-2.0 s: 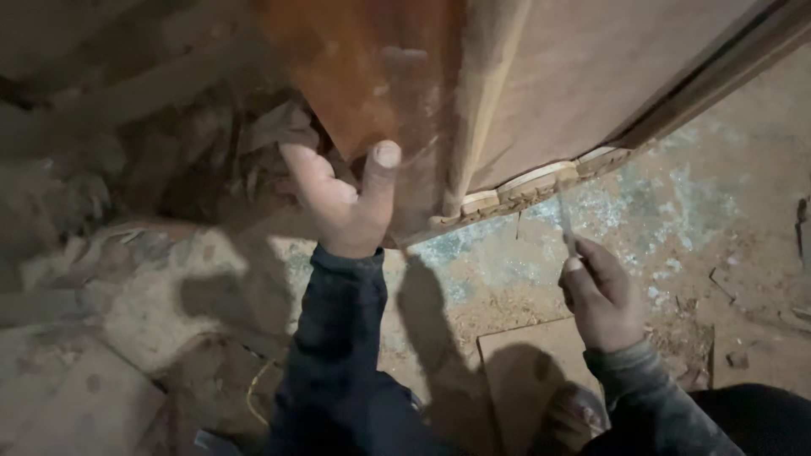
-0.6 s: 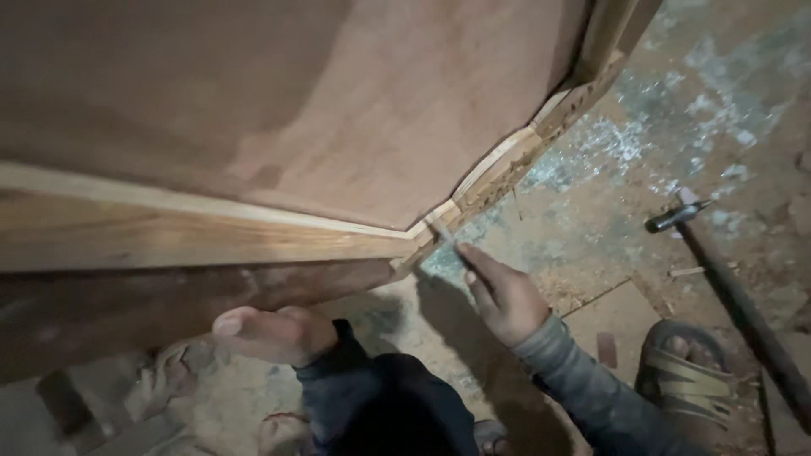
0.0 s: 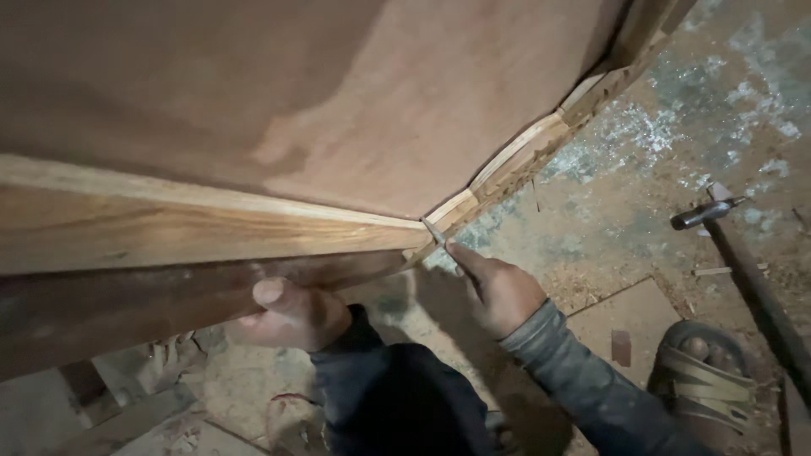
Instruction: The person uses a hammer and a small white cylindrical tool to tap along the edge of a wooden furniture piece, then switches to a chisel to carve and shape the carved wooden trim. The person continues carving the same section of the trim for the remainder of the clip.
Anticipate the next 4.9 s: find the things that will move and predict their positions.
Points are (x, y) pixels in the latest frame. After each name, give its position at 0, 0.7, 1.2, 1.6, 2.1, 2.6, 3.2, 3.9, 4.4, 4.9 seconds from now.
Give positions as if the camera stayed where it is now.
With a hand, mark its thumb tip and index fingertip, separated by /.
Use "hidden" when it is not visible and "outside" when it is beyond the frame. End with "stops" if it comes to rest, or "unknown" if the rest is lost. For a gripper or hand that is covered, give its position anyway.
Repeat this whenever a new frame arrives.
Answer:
thin metal chisel-like file: (438, 237) (447, 232) (434, 248) (430, 256) (427, 233) (437, 246) (426, 264) (434, 246) (434, 242) (425, 247)
left hand: (270, 296)/(236, 244) (282, 271)/(255, 256) (275, 276)/(245, 263) (280, 278)/(256, 263) (267, 282)/(256, 262) (237, 289)/(224, 270) (226, 298)/(207, 278) (193, 304)/(186, 275) (210, 296)/(158, 292) (179, 315)/(174, 285)
right hand: (469, 276)/(452, 244) (464, 272)/(456, 244) (455, 282)/(448, 254) (444, 288)/(438, 258) (441, 284)/(438, 258) (448, 277)/(446, 251) (439, 292)/(437, 265) (445, 281)/(446, 254) (445, 284)/(446, 260) (436, 280)/(438, 257)

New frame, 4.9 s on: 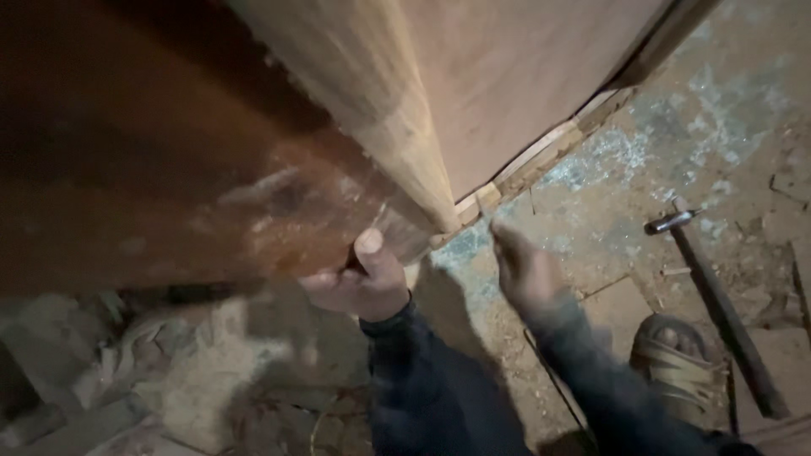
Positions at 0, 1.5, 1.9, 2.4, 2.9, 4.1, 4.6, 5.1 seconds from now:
thin metal chisel-like file: (487, 218) (479, 216) (478, 239) (484, 211) (480, 244) (463, 235) (463, 223) (460, 249)
left hand: (364, 236)/(317, 224) (359, 246)/(317, 228) (356, 248)/(317, 232) (356, 245)/(311, 235) (357, 240)/(305, 246) (333, 259)/(294, 240) (344, 242)/(292, 243) (341, 249)/(319, 243)
right hand: (498, 246)/(496, 227) (491, 259)/(489, 238) (492, 254)/(491, 233) (497, 248)/(495, 229) (494, 268)/(491, 245) (478, 268)/(477, 244) (479, 271)/(476, 251) (480, 274)/(475, 247)

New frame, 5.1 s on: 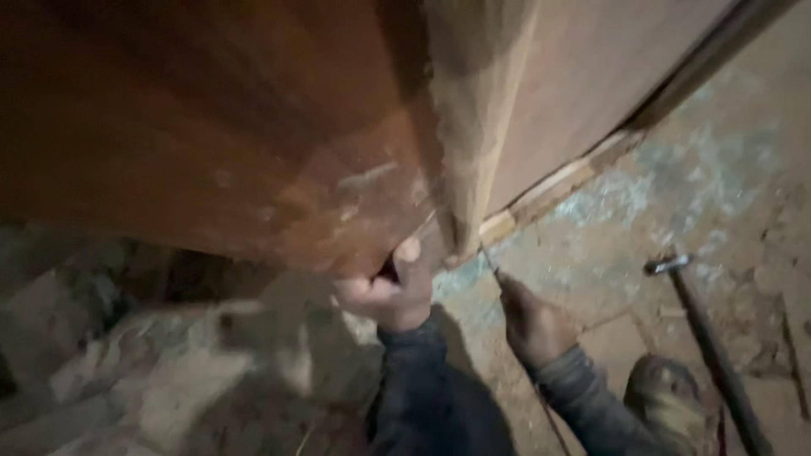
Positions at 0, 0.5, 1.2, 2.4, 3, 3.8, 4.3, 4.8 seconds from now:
thin metal chisel-like file: (490, 263) (491, 244) (490, 255) (488, 246) (485, 252) (480, 270) (478, 258) (484, 263)
left hand: (411, 247)/(380, 243) (409, 243)/(373, 235) (403, 253)/(379, 236) (400, 252)/(367, 245) (396, 255)/(373, 247) (389, 255)/(360, 255) (385, 255)/(348, 248) (394, 250)/(346, 237)
right hand: (509, 288)/(504, 263) (508, 282)/(502, 259) (506, 286)/(501, 260) (502, 284)/(500, 261) (501, 288)/(497, 265) (497, 300)/(490, 275) (501, 295)/(493, 270) (503, 295)/(493, 269)

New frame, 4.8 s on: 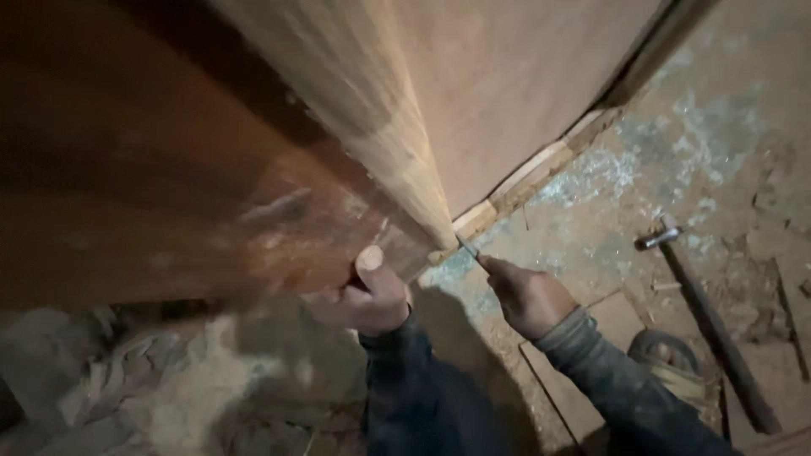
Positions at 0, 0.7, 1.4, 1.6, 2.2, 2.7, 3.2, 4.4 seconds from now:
thin metal chisel-like file: (470, 250) (469, 233) (456, 253) (456, 246) (452, 249) (453, 250) (454, 247) (463, 250)
left hand: (373, 249)/(327, 240) (361, 264)/(307, 216) (337, 256)/(291, 246) (339, 259)/(297, 238) (325, 268)/(270, 233) (315, 286)/(267, 261) (330, 282)/(265, 259) (353, 273)/(310, 256)
right hand: (491, 279)/(479, 254) (488, 271)/(479, 239) (475, 282)/(463, 256) (477, 277)/(465, 255) (477, 288)/(462, 254) (472, 279)/(457, 253) (477, 284)/(465, 256) (480, 282)/(475, 262)

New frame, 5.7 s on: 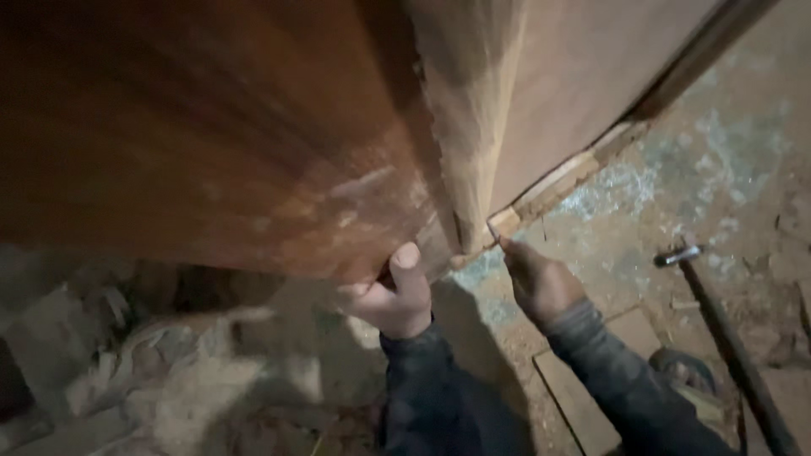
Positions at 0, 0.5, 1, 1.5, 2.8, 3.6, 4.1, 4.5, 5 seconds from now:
thin metal chisel-like file: (494, 234) (495, 249) (496, 237) (494, 250) (493, 252) (496, 246) (496, 239) (497, 245) (501, 245)
left hand: (403, 250)/(384, 241) (407, 246)/(397, 246) (405, 250)/(401, 244) (408, 253)/(402, 255) (404, 252)/(393, 241) (403, 254)/(393, 247) (407, 255)/(395, 245) (405, 255)/(390, 241) (408, 255)/(398, 247)

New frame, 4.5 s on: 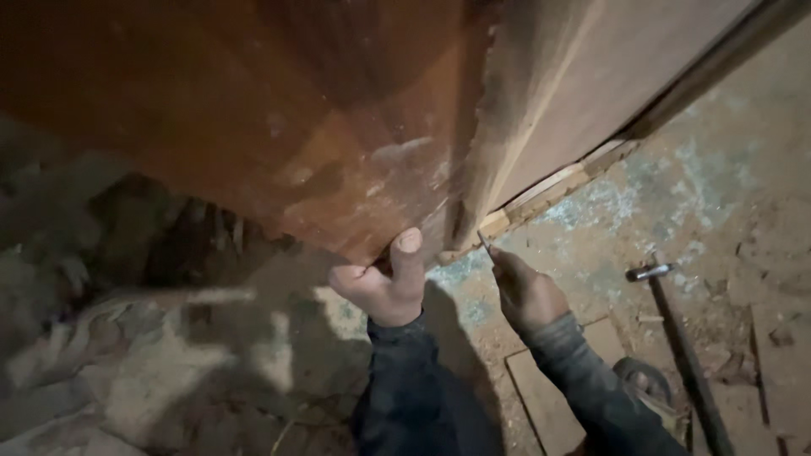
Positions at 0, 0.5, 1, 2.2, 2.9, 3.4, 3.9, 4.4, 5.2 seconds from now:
thin metal chisel-like file: (485, 243) (488, 244) (486, 240) (485, 250) (481, 248) (479, 240) (476, 246) (470, 244) (469, 246)
right hand: (497, 272)/(494, 250) (496, 263)/(496, 247) (495, 269)/(494, 249) (497, 270)/(496, 253) (494, 270)/(491, 252) (488, 264)/(487, 246) (488, 270)/(485, 249) (481, 271)/(478, 252) (484, 276)/(478, 255)

